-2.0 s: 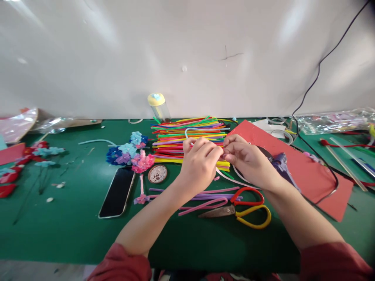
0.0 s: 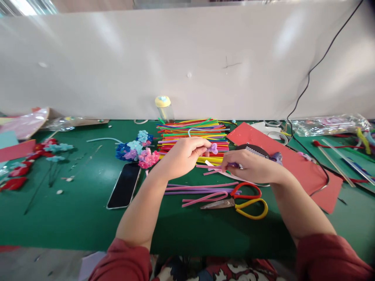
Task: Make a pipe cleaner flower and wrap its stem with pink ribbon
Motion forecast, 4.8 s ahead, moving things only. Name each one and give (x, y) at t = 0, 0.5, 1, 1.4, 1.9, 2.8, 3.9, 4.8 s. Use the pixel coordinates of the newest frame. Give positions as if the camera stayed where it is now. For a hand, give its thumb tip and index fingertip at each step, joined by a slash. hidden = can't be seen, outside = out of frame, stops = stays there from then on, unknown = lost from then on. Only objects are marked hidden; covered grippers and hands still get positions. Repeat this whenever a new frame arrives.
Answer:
pink and purple pipe cleaner flower: (213, 148) (216, 147) (219, 144) (222, 150) (216, 139) (227, 149) (230, 166) (226, 152)
purple pipe cleaner petal: (232, 165) (237, 154) (237, 151) (236, 149) (235, 138) (241, 141) (234, 159) (239, 142)
left hand: (207, 148)/(214, 152) (210, 150)/(213, 153) (219, 149)/(218, 148) (222, 155)/(222, 155) (218, 143)/(216, 141) (228, 154)/(227, 154) (223, 161)/(227, 166) (224, 148)/(223, 156)
right hand: (232, 167)/(222, 174) (227, 158)/(222, 159) (228, 156)/(221, 150) (228, 153)/(222, 148) (234, 161)/(232, 136) (232, 150)/(241, 135) (226, 162)/(231, 169) (232, 150)/(229, 156)

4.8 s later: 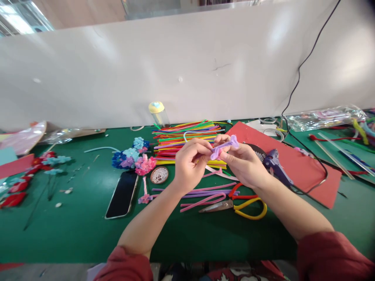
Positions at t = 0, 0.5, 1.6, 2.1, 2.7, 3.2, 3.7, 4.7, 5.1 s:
pink and purple pipe cleaner flower: (214, 155) (219, 155) (210, 146) (216, 148) (209, 145) (210, 142) (208, 145) (216, 152) (214, 149)
purple pipe cleaner petal: (227, 144) (227, 148) (219, 155) (221, 158) hidden hidden hidden hidden hidden
pink pipe cleaner petal: (210, 175) (210, 175) (210, 175) (210, 175) (210, 175) (210, 175) (221, 163) (223, 154) (220, 152)
left hand: (213, 151)/(213, 159) (214, 151)/(215, 160) (206, 147)/(216, 151) (209, 152)/(218, 151) (206, 149)/(213, 147) (205, 145)/(216, 145) (208, 145)/(212, 153) (210, 154)/(221, 156) (213, 152)/(217, 161)
right hand: (220, 153)/(218, 159) (233, 141)/(230, 146) (222, 151)/(224, 154) (221, 155)/(225, 154) (212, 154)/(213, 158) (219, 167)/(216, 170) (218, 167)/(216, 168) (220, 160)/(231, 148) (225, 156)/(220, 162)

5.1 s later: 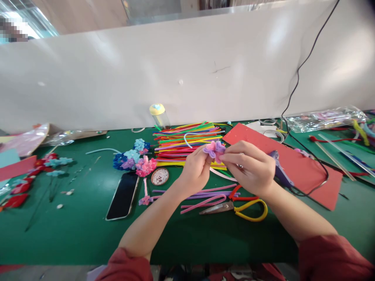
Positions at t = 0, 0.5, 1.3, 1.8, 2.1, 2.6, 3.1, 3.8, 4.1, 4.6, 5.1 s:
pink and purple pipe cleaner flower: (214, 151) (215, 156) (216, 161) (216, 166) (216, 165) (217, 154) (216, 152) (217, 156) (218, 162) (214, 168) (216, 163)
left hand: (213, 154)/(217, 162) (216, 162)/(217, 171) (211, 163)/(221, 167) (217, 162)/(216, 169) (215, 159)/(217, 161) (215, 157)/(213, 154) (223, 159)/(214, 159) (222, 158)/(207, 155) (209, 154)/(219, 144) (212, 161)/(213, 165) (212, 158)/(212, 162)
right hand: (225, 158)/(220, 163) (229, 160)/(220, 168) (231, 158)/(228, 153) (221, 161)/(214, 165) (217, 163)/(216, 163) (221, 157)/(222, 158) (219, 153)/(216, 155) (216, 155)/(215, 155) (213, 162)/(214, 162) (219, 159)/(213, 159) (212, 168)/(214, 162)

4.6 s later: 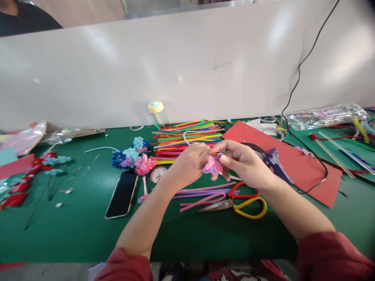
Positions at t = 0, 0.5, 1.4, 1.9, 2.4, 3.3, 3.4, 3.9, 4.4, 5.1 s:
pink and purple pipe cleaner flower: (213, 165) (215, 161) (215, 162) (217, 147) (215, 149) (216, 149) (218, 153) (219, 164) (218, 167) (221, 172)
left hand: (211, 159)/(213, 163) (212, 156)/(211, 159) (219, 162)/(218, 157) (214, 157)/(212, 154) (212, 154)/(215, 158) (211, 154)/(211, 152) (214, 159)/(215, 145) (214, 163)/(215, 168) (220, 173)/(217, 176) (222, 174)/(214, 181)
right hand: (219, 156)/(212, 157) (211, 166)/(213, 160) (211, 164)/(201, 160) (217, 153)/(210, 151) (216, 152)/(204, 155) (210, 158)/(209, 156) (213, 156)/(213, 159) (218, 161)/(213, 170) (223, 165)/(210, 169) (219, 173)/(219, 182)

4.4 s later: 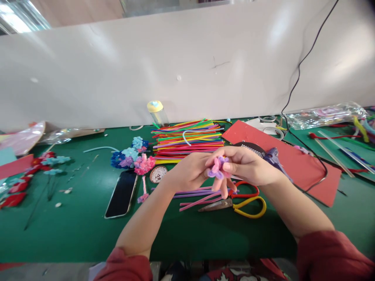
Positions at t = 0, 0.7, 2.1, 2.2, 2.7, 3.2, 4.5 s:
pink and purple pipe cleaner flower: (217, 167) (221, 171) (214, 157) (212, 155) (205, 143) (197, 134) (215, 147)
pink ribbon: (237, 178) (237, 178) (237, 178) (237, 178) (209, 165) (214, 150) (258, 176)
left hand: (219, 172)/(216, 176) (221, 174)/(213, 181) (212, 159)/(204, 171) (210, 158)/(201, 170) (202, 146)/(198, 160) (195, 134)/(194, 151) (215, 149)/(211, 162)
right hand: (222, 165)/(209, 168) (218, 172)/(218, 181) (229, 148)/(225, 146) (233, 149)/(230, 148) (216, 172)/(212, 172) (217, 154)/(216, 159) (240, 150)/(247, 142)

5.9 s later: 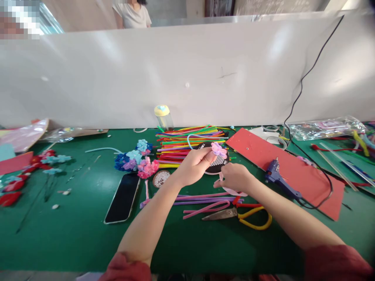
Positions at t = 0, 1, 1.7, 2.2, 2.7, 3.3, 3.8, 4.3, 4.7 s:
pink and purple pipe cleaner flower: (219, 151) (215, 150) (204, 141) (207, 142) (209, 144) (214, 148) (215, 149) (216, 153) (220, 157)
pink ribbon: (231, 190) (208, 133) (211, 144) (215, 159) (214, 167) (221, 174) (219, 173) (222, 177) (225, 179)
left hand: (216, 152)/(209, 166) (213, 151)/(210, 164) (202, 143)/(199, 158) (206, 143)/(205, 158) (206, 148)/(205, 163) (212, 156)/(211, 167) (209, 156)/(206, 172) (208, 157)/(209, 173) (213, 159)/(218, 177)
right hand: (214, 182)/(222, 177) (214, 126)/(207, 125) unknown

